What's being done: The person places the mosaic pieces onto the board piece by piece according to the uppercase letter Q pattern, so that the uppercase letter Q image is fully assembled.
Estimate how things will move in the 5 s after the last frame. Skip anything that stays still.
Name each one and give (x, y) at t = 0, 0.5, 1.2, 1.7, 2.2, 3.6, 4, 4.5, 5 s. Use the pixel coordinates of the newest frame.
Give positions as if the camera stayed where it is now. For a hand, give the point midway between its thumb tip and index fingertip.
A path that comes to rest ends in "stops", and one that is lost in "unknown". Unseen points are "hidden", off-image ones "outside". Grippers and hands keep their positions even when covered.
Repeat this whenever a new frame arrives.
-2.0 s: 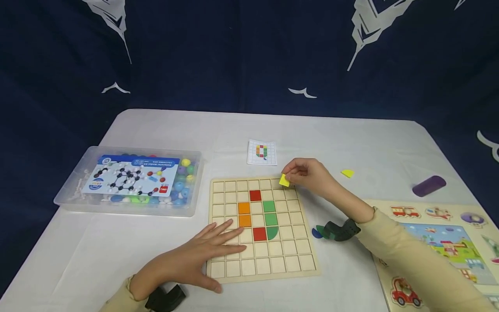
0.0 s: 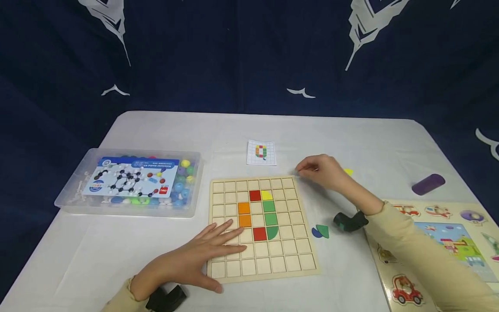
yellow quarter-circle mosaic piece: (349, 172) (349, 172) (346, 173) (327, 165) (269, 172) (244, 196) stops
right hand: (304, 172) (353, 167) (350, 173) (332, 164) (277, 170) (250, 191) (282, 179) (325, 219) (325, 234)

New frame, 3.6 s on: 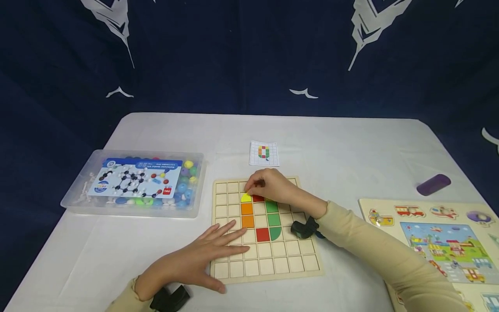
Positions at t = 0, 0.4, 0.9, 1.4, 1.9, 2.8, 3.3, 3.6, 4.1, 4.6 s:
green quarter-circle mosaic piece: (327, 232) (327, 232) (327, 232) (326, 229) (327, 226) (251, 228) (250, 234) stops
right hand: (253, 192) (285, 180) (328, 220) (329, 234) (330, 226) (256, 225) (255, 233) (257, 233) (258, 231) (306, 210)

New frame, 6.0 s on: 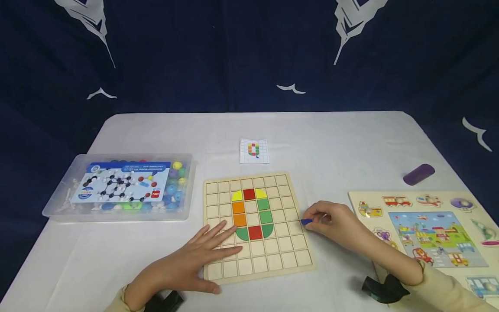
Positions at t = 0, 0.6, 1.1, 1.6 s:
blue semicircle mosaic piece: (306, 222) (274, 241) (270, 242) (269, 244)
right hand: (310, 224) (278, 244) (274, 247) (274, 247)

